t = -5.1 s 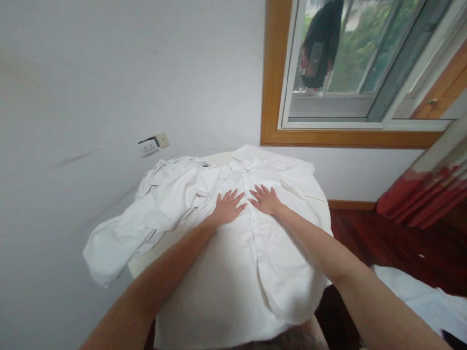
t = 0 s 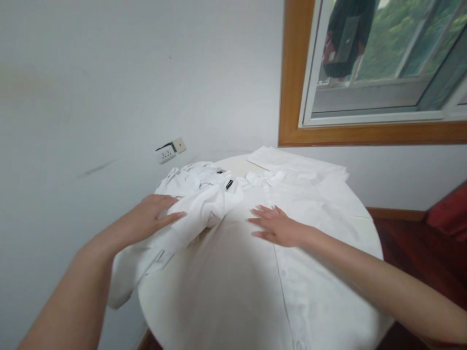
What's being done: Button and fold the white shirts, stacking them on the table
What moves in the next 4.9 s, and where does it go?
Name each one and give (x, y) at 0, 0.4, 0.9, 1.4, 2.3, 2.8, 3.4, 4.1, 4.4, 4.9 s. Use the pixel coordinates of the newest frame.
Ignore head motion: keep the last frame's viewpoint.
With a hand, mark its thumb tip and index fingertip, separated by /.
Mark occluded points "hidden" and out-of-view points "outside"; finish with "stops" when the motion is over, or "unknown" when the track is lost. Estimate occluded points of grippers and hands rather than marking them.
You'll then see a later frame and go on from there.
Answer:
white button-up shirt: (266, 264) (270, 271) (272, 273) (273, 264) (273, 260) (274, 264) (271, 270) (266, 278) (265, 274) (269, 273)
left hand: (182, 213)/(181, 204) (181, 177)/(185, 184) (303, 247)/(298, 241) (233, 187)/(246, 190) (220, 177)/(222, 179) (230, 218)/(221, 205) (221, 224)/(213, 221) (218, 222)/(216, 216) (220, 225)/(216, 222) (211, 220)/(210, 212)
right hand: (257, 233)/(248, 219) (256, 238)/(251, 221) (275, 202)/(271, 219) (268, 220)/(278, 227) (275, 212)/(284, 218) (274, 212)/(279, 210) (286, 218)/(270, 216) (262, 279)/(260, 273) (301, 267)/(290, 266) (389, 252)/(380, 266)

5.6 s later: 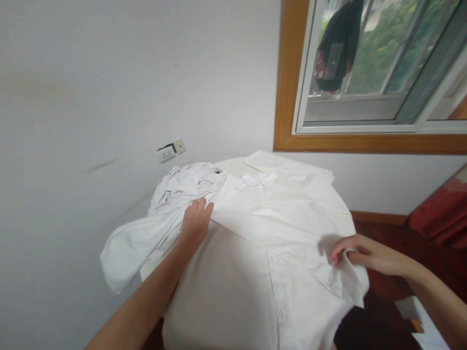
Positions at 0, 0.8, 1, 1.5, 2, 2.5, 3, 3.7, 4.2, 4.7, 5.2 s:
left hand: (206, 212)/(211, 208) (234, 178)/(231, 177) (227, 174)/(223, 173) (221, 173)/(219, 174) (218, 173)/(216, 173) (237, 189)/(241, 184) (244, 210)/(246, 201) (239, 210)/(239, 199) stops
right hand: (345, 254)/(337, 262) (263, 204)/(267, 205) (263, 205)/(264, 205) (258, 200)/(261, 200) (255, 199)/(257, 199) (257, 200)/(259, 200) (258, 202)/(254, 199) (273, 237)/(262, 222) (307, 227)/(318, 232) (317, 226)/(321, 225) (243, 211)/(243, 201)

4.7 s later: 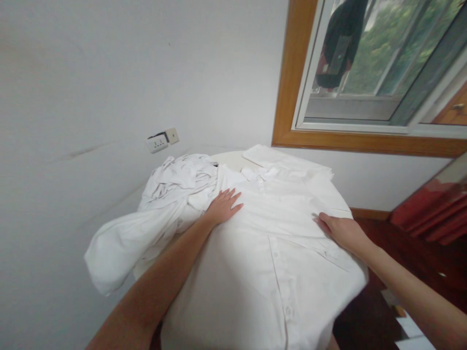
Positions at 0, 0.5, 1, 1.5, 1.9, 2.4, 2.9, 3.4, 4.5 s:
white button-up shirt: (261, 251) (261, 251) (261, 251) (262, 254) (266, 258) (267, 259) (267, 258) (268, 258) (268, 251)
left hand: (241, 206)/(240, 194) (239, 204)/(240, 194) (237, 203)/(240, 194) (238, 204)/(240, 194) (240, 211)/(240, 199) (246, 198)/(244, 187) (245, 194)/(244, 186) (249, 193)/(247, 184) (252, 210)/(251, 199)
right hand: (320, 223)/(323, 222) (245, 207)/(245, 196) (252, 223)/(253, 207) (284, 235)/(282, 216) unknown

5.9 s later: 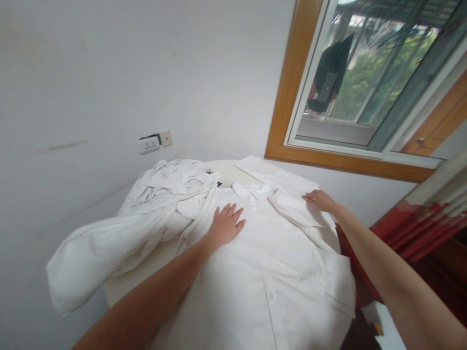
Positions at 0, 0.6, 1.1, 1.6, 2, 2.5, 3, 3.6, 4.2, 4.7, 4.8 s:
white button-up shirt: (258, 266) (258, 269) (256, 274) (259, 272) (257, 274) (256, 266) (257, 260) (256, 261) (256, 261) (256, 256) (256, 255)
left hand: (243, 220)/(243, 210) (243, 221)/(242, 210) (229, 201)/(233, 195) (229, 201)/(233, 195) (233, 202)/(241, 207) (240, 228)/(237, 235) (238, 236)/(237, 238) (219, 232)/(220, 235) (217, 241)/(219, 245) (227, 242)/(231, 239) (226, 244)/(227, 242)
right hand: (307, 198)/(304, 198) (306, 189)/(306, 191) (258, 212)/(257, 216) (290, 218)/(293, 223) (254, 226)/(261, 233) (282, 190)/(284, 188) (288, 186)/(289, 191) (296, 194)/(297, 200) (294, 194)/(296, 194) (289, 187)/(292, 190) (289, 188)/(292, 190)

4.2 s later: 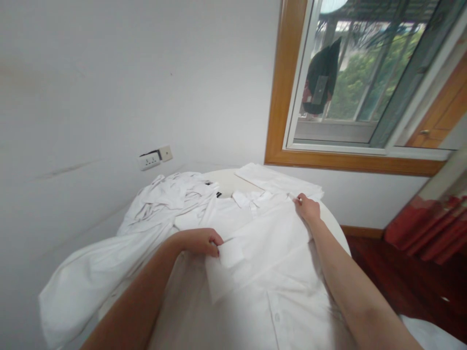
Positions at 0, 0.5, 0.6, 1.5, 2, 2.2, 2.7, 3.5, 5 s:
white button-up shirt: (260, 276) (260, 271) (259, 270) (260, 273) (262, 270) (262, 273) (261, 284) (262, 285) (260, 278)
left hand: (216, 257)/(219, 261) (227, 258)/(231, 254) (225, 261)/(227, 258) (232, 233)/(226, 230) (228, 240)/(222, 242) (223, 247)/(217, 246) (221, 248)/(229, 233) (246, 277)/(252, 254) (211, 203)/(208, 203)
right hand: (297, 200)/(299, 200) (291, 193)/(294, 195) (291, 193)/(294, 195) (305, 219)/(310, 224) (305, 223)/(314, 228) (307, 228)/(314, 230) (298, 229)/(296, 219) (257, 246)/(252, 229) (288, 217)/(288, 209)

